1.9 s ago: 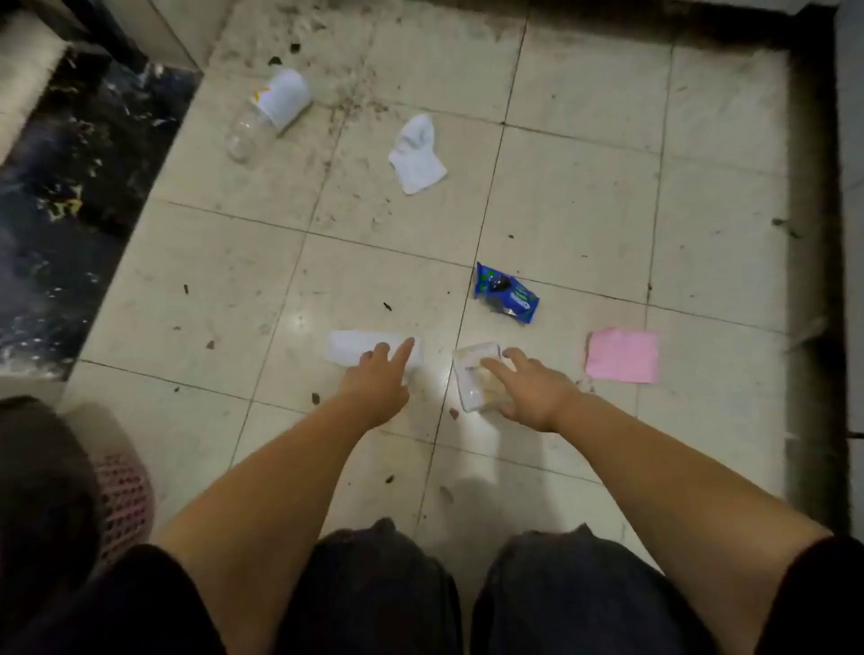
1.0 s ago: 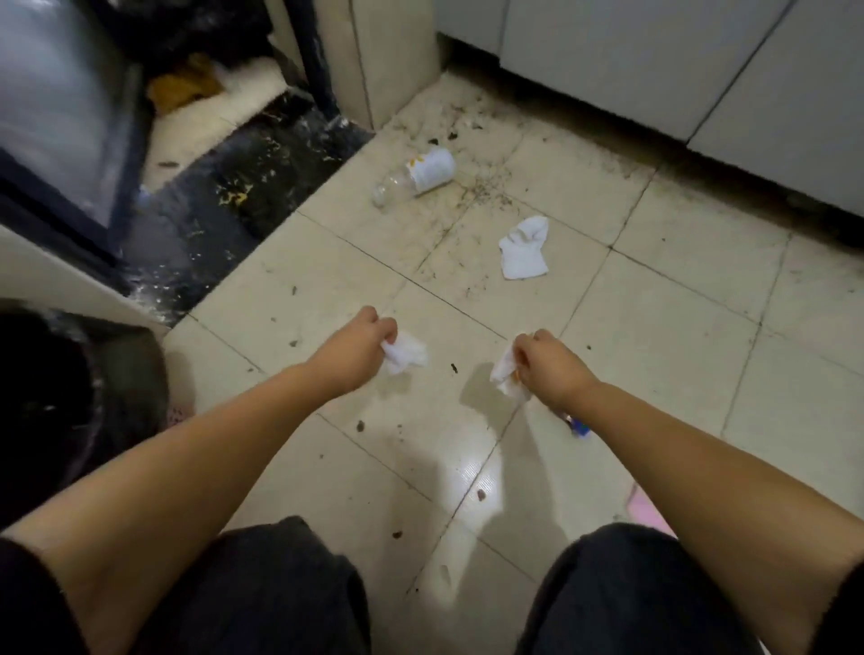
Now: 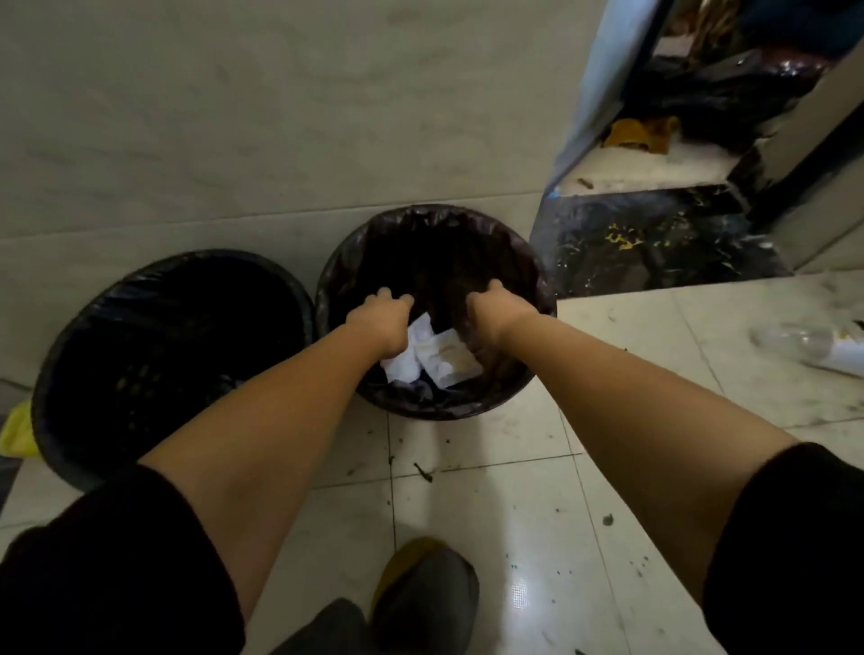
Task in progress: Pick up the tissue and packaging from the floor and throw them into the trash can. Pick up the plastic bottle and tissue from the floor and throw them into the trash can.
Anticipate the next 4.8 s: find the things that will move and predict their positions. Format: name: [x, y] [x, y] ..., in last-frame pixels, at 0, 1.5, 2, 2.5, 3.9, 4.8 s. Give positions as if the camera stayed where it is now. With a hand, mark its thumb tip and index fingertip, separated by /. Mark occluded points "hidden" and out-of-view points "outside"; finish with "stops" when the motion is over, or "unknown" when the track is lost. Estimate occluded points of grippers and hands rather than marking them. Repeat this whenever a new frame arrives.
blue snack wrapper: hidden outside outside [712, 308] [393, 356] [393, 356]
clear bottle with white label: [817, 347] [817, 347] [817, 347] [817, 347] [817, 347] [839, 348]
left hand: [400, 334]/[405, 303] outside outside [687, 316]/[734, 256] outside [799, 361]/[812, 321]
right hand: [482, 326]/[474, 307] outside outside outside outside outside

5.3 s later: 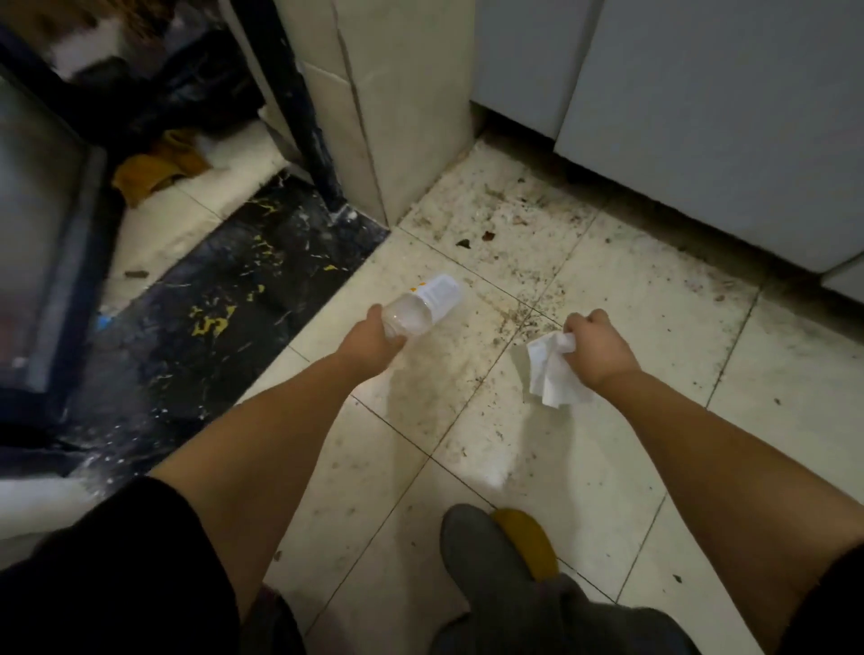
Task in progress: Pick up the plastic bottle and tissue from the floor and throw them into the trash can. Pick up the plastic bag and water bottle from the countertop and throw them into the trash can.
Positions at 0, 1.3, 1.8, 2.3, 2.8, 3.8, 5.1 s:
crumpled white tissue: [555, 369] outside outside outside stops
clear bottle with white label: [420, 307] outside outside outside stops
left hand: [402, 336]/[376, 308] outside outside unknown
right hand: [577, 343]/[571, 332] outside outside unknown

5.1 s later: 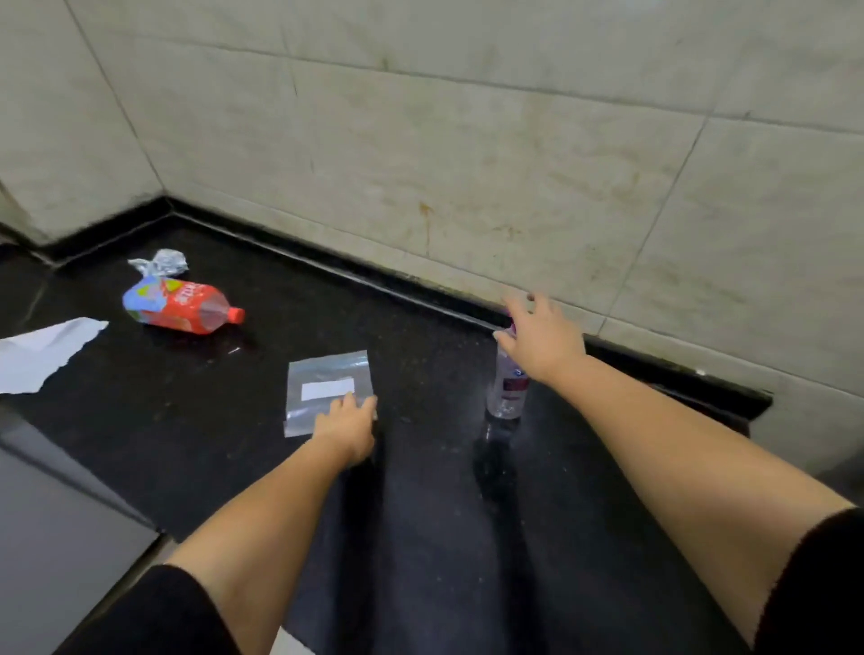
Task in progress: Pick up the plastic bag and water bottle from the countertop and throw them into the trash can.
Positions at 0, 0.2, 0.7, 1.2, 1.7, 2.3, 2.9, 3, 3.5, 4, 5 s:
clear plastic bag: [328, 390] [329, 392] [375, 414] outside hidden hidden outside outside stops
water bottle with purple label: [510, 377] [504, 372] [491, 377] [283, 636] hidden hidden hidden hidden hidden outside hidden
left hand: [368, 433]/[370, 395] [343, 423]/[352, 391] [360, 419]/[369, 428] outside unknown
right hand: [499, 331]/[508, 303] [498, 324]/[506, 320] [502, 340]/[513, 336] [326, 624]/[334, 595] unknown

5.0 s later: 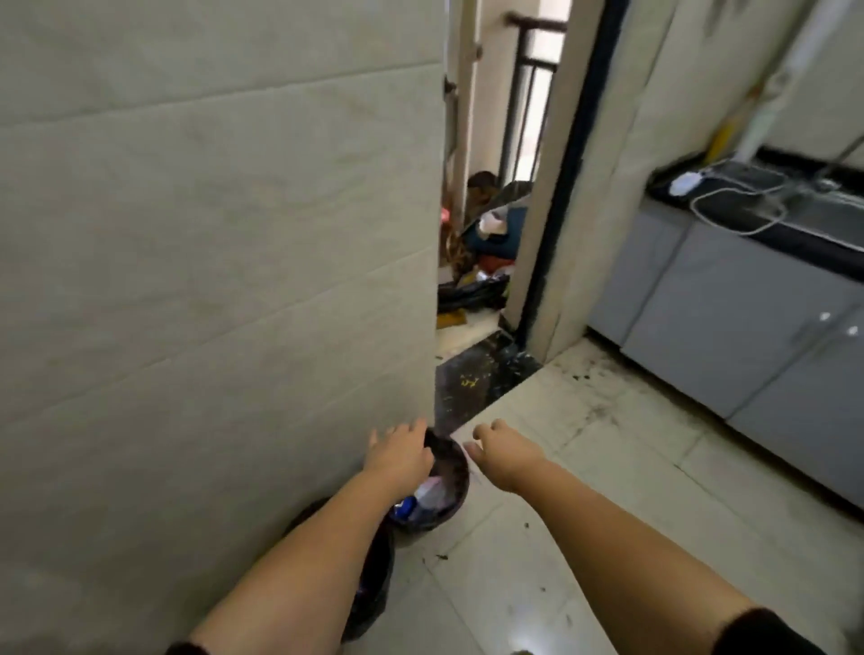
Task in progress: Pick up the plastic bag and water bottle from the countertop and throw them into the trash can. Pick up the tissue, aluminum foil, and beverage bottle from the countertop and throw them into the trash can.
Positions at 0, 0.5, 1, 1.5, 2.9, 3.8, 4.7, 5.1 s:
large white tissue: outside outside outside outside outside outside outside [691, 314]
crumpled aluminum foil: outside outside outside outside outside outside outside [685, 283]
red and blue beverage bottle: outside outside outside outside outside outside outside [816, 296]
left hand: [426, 447]/[423, 418] [863, 503]/[860, 467] outside outside outside outside outside [696, 295]/[686, 297]
right hand: [466, 440]/[477, 436] outside outside outside outside outside outside [856, 328]/[861, 339]

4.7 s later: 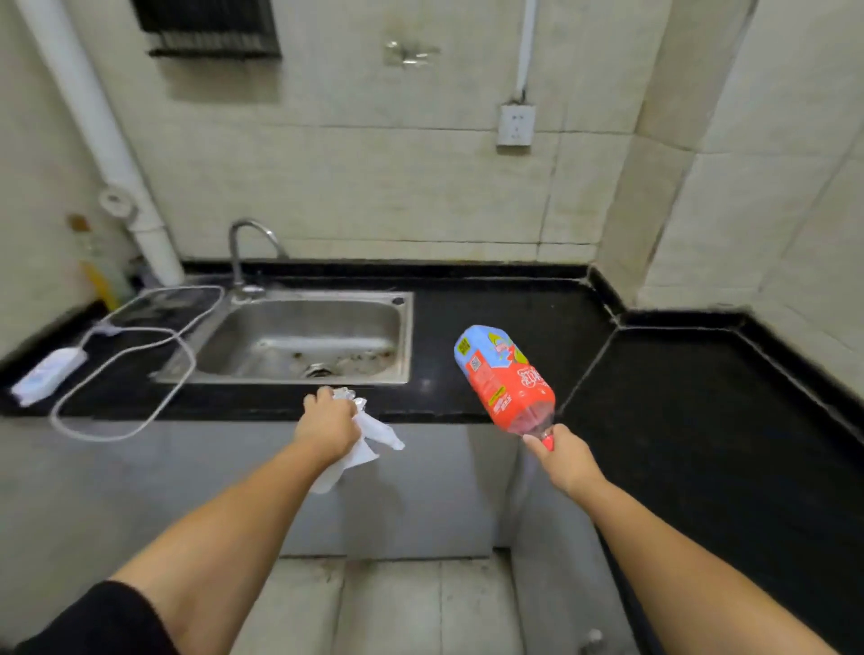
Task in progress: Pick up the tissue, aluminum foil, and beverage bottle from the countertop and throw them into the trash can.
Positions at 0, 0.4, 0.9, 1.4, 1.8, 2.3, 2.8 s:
large white tissue: [356, 440] outside hidden hidden outside outside outside
crumpled aluminum foil: [343, 396] outside outside outside outside hidden hidden
red and blue beverage bottle: [506, 382] [131, 609] outside hidden outside outside hidden
left hand: [349, 421]/[353, 414] outside unknown
right hand: [526, 439]/[542, 448] outside outside unknown

